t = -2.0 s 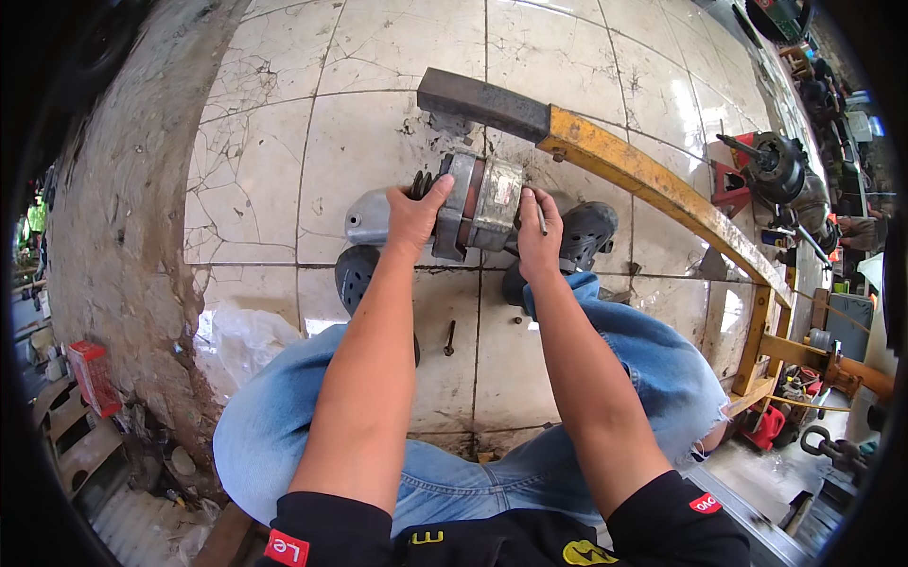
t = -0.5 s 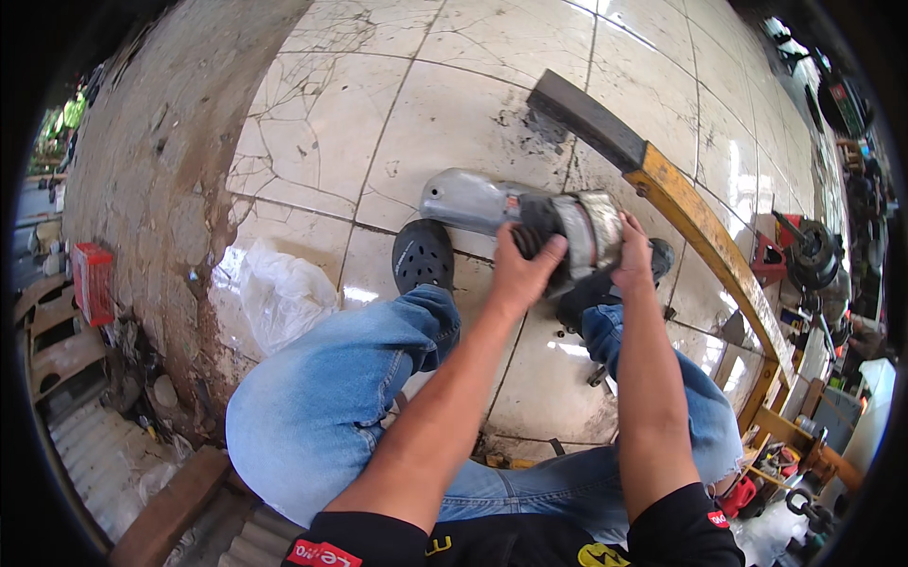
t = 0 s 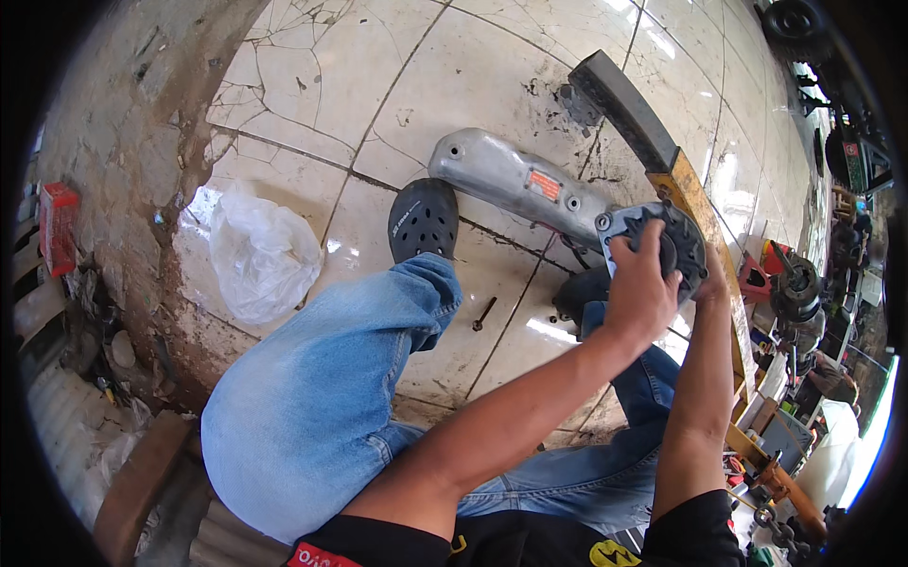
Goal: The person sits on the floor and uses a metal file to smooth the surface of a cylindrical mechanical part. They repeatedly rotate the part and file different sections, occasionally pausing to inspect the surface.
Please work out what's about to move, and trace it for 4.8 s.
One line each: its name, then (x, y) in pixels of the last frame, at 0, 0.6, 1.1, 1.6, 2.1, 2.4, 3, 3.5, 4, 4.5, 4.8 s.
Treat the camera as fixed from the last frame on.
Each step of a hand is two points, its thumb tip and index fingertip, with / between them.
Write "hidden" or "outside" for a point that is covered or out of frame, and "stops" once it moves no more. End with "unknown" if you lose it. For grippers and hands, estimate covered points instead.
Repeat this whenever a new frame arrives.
cylindrical metal alternator with pulley: (658, 252) (610, 214) (598, 208) (606, 210) (602, 205) (599, 205) (601, 206) (592, 202) (592, 199) (603, 206) (603, 207)
thin metal file: hidden hidden hidden (684, 241) (686, 253) (674, 228) (708, 199) (698, 208) (681, 208) (699, 212) (699, 211)
left hand: (673, 274)/(651, 219) (590, 181)/(551, 164) (605, 282)/(576, 158) (597, 265)/(561, 163) (600, 263)/(553, 163) (593, 267)/(551, 168) (593, 262)/(553, 169) (585, 256)/(540, 164) (589, 254)/(544, 162) (601, 260)/(553, 170) (600, 259)/(556, 170)
right hand: (684, 234)/(666, 228) (650, 196)/(636, 194) (642, 194)/(628, 186) (691, 229)/(677, 220) (661, 247)/(657, 239) (645, 242)/(636, 233) (682, 202)/(672, 189) (674, 214)/(659, 203) (664, 213)/(649, 204) (676, 207)/(665, 198) (674, 204)/(662, 195)

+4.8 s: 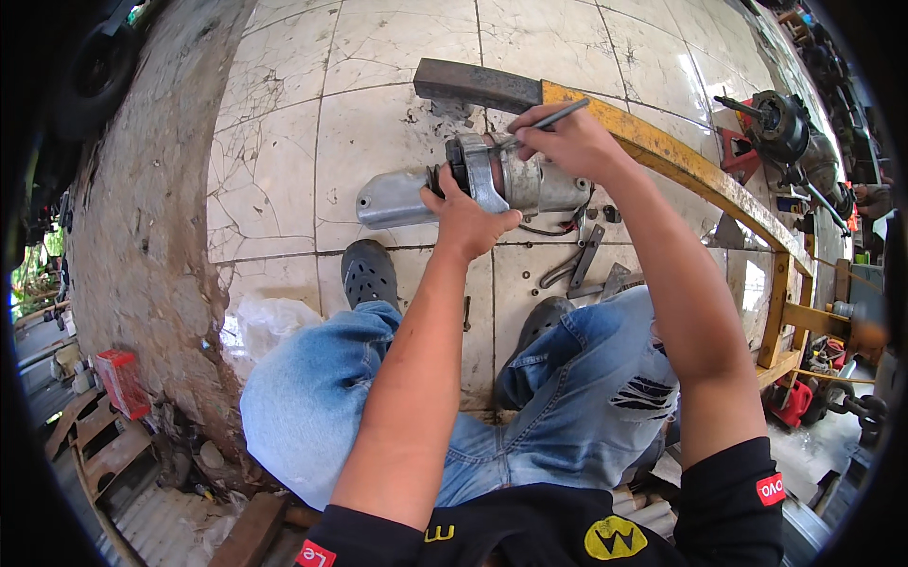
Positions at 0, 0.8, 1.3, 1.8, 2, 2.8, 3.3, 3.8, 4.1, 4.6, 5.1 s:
cylindrical metal alternator with pulley: (492, 174) (490, 171) (488, 171) (497, 166) (496, 165) (497, 160) (499, 162) (501, 172) (500, 162) (506, 156) (500, 171)
thin metal file: (545, 120) (551, 266) stops
flat metal scraper with dark handle: (617, 279) (612, 284) (614, 257) (516, 180) (501, 185) (492, 187) (494, 183) (519, 187) (486, 183) (476, 177) (523, 144)
left hand: (516, 218)/(439, 171) (509, 217)/(430, 171) (511, 217)/(434, 173) (526, 215)/(450, 166) (528, 207)/(449, 167) (516, 209)/(457, 167) (521, 209)/(459, 166) (531, 215)/(454, 173) (521, 206)/(456, 169) (519, 209)/(481, 165) (532, 212)/(448, 175)
right hand: (516, 133)/(511, 133) (585, 276)/(600, 280) (600, 269)/(619, 257) (529, 204)/(522, 179) (513, 202)/(509, 185) (494, 192)/(493, 179) (494, 194)/(495, 180) (526, 187)/(520, 165) (506, 207)/(502, 191) (484, 200)/(488, 185) (545, 162)/(546, 134)

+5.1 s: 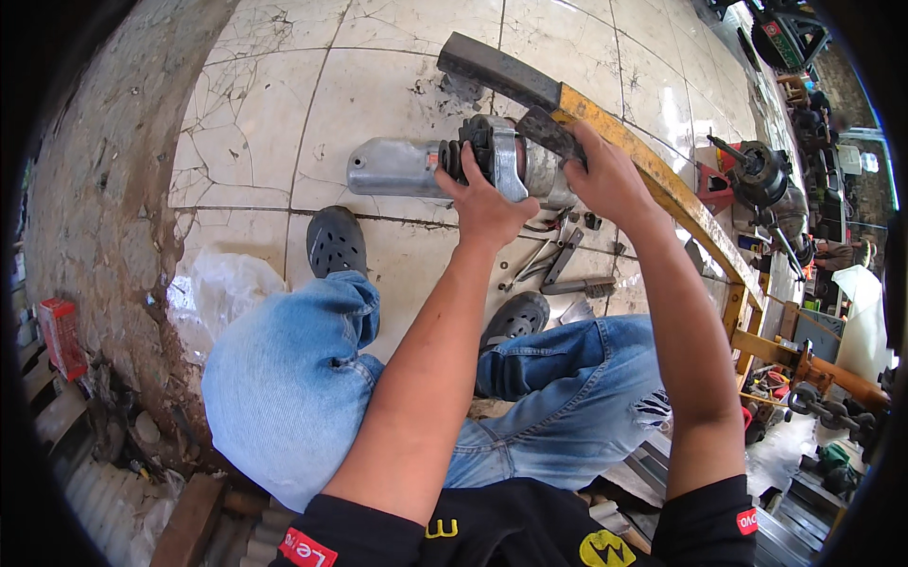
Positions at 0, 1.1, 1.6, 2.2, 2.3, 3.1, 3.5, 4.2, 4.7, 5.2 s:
flat metal scraper with dark handle: (553, 136) (525, 133) (522, 133) (523, 137) (524, 138) (522, 152) (521, 150) (524, 144) (522, 153) (519, 137)
right hand: (566, 158)/(571, 133) (516, 149)/(514, 95) (514, 151)/(509, 102) (517, 155)/(511, 106) (517, 156)/(511, 108) (520, 166)/(509, 117) (520, 165)/(511, 116) (521, 165)/(513, 115) (519, 169)/(510, 119) (514, 158)/(505, 108)

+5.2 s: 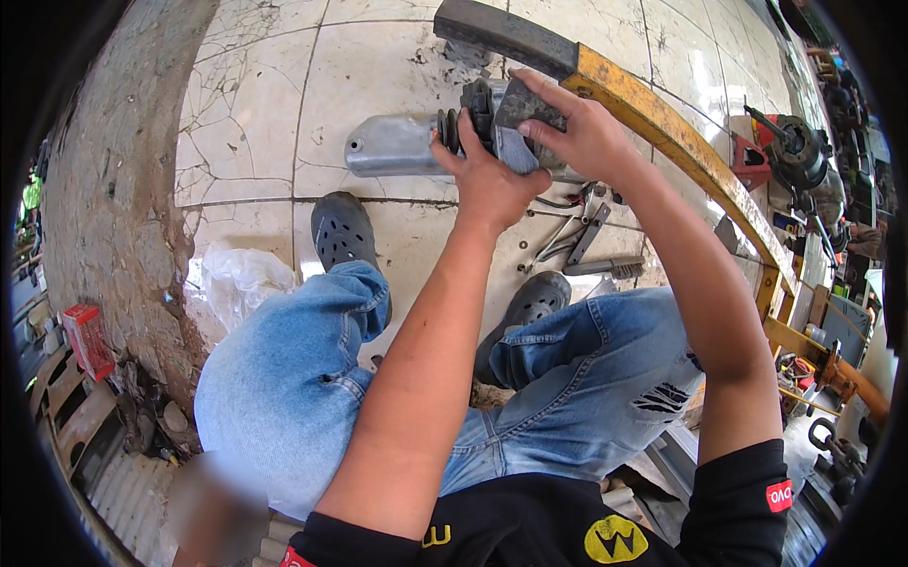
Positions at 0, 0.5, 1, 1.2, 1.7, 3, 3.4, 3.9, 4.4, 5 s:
flat metal scraper with dark handle: (529, 109) (531, 113) (561, 103) (556, 125) (533, 158) (549, 141) (578, 164) (571, 148) (594, 160) (578, 152)
left hand: (542, 178)/(463, 116) (543, 178)/(460, 118) (544, 172)/(459, 118) (546, 177)/(459, 123) (527, 175)/(461, 122) (532, 193)/(467, 132) (536, 183)/(452, 122) (529, 183)/(444, 124) stops
right hand: (524, 133)/(511, 76) (527, 139)/(511, 83) (553, 127)/(558, 72) (547, 140)/(554, 89) (530, 177)/(543, 142) (544, 157)/(561, 128) (566, 186)/(578, 156) (554, 162)/(570, 136) (576, 164)/(599, 152) (564, 150)/(570, 158)

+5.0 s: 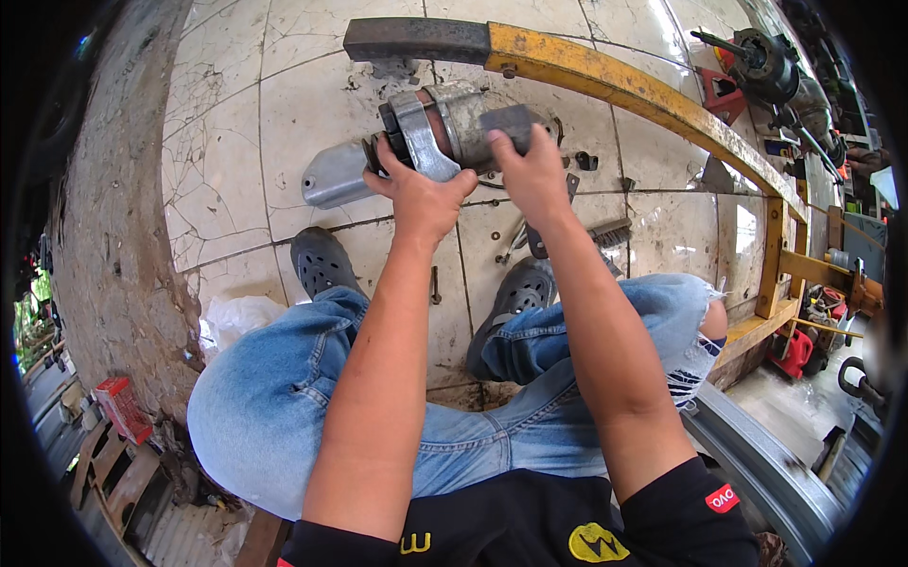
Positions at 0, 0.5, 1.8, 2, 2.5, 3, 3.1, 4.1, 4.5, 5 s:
flat metal scraper with dark handle: (511, 129) (503, 124) (489, 127) (503, 125) (485, 128) (477, 125) (496, 116) (508, 119) (500, 123) (515, 123)
right hand: (494, 132)/(506, 138) (491, 128)/(508, 136) (483, 131)/(507, 136) (489, 131)/(512, 135) (479, 133)/(505, 137) (475, 128)/(498, 135) (474, 127)/(497, 134) (481, 131)/(508, 139) (486, 129)/(509, 138) (495, 127)/(511, 137)

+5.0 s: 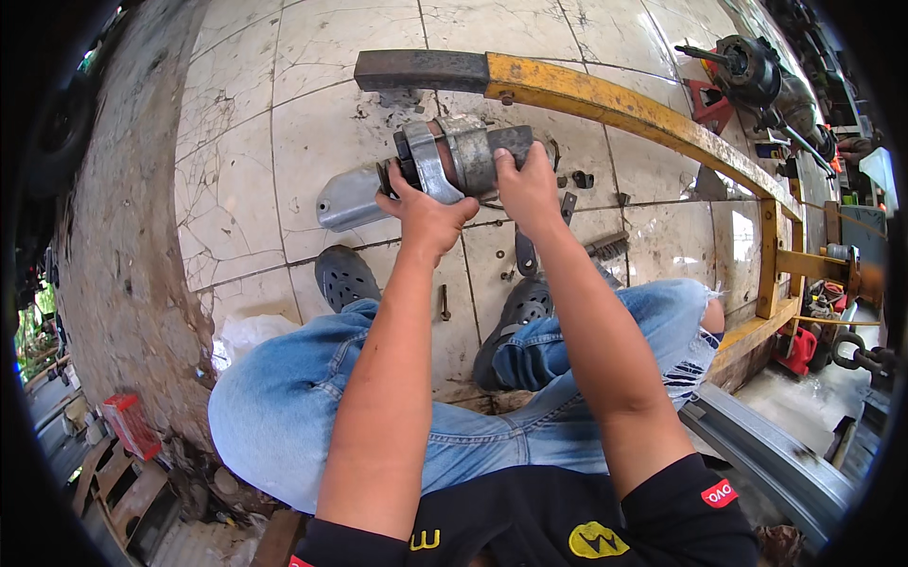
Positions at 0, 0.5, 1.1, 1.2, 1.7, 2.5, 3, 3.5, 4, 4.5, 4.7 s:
flat metal scraper with dark handle: (511, 147) (498, 147) (481, 151) (486, 145) (494, 146) (472, 148) (471, 137) (475, 144) (479, 167) (479, 160) (475, 145)
left hand: (469, 205)/(386, 172) (468, 205)/(384, 174) (467, 207)/(385, 172) (467, 208)/(384, 173) (465, 204)/(382, 174) (435, 165)/(377, 166) stops
right hand: (492, 153)/(508, 161) (486, 156)/(501, 163) (479, 156)/(496, 160) (477, 156)/(495, 160) (483, 160)/(500, 158) (462, 156)/(485, 146) (462, 151)/(480, 140) (466, 159)/(491, 154) (469, 179)/(499, 171) (469, 170)/(494, 163) (465, 157)/(491, 154)

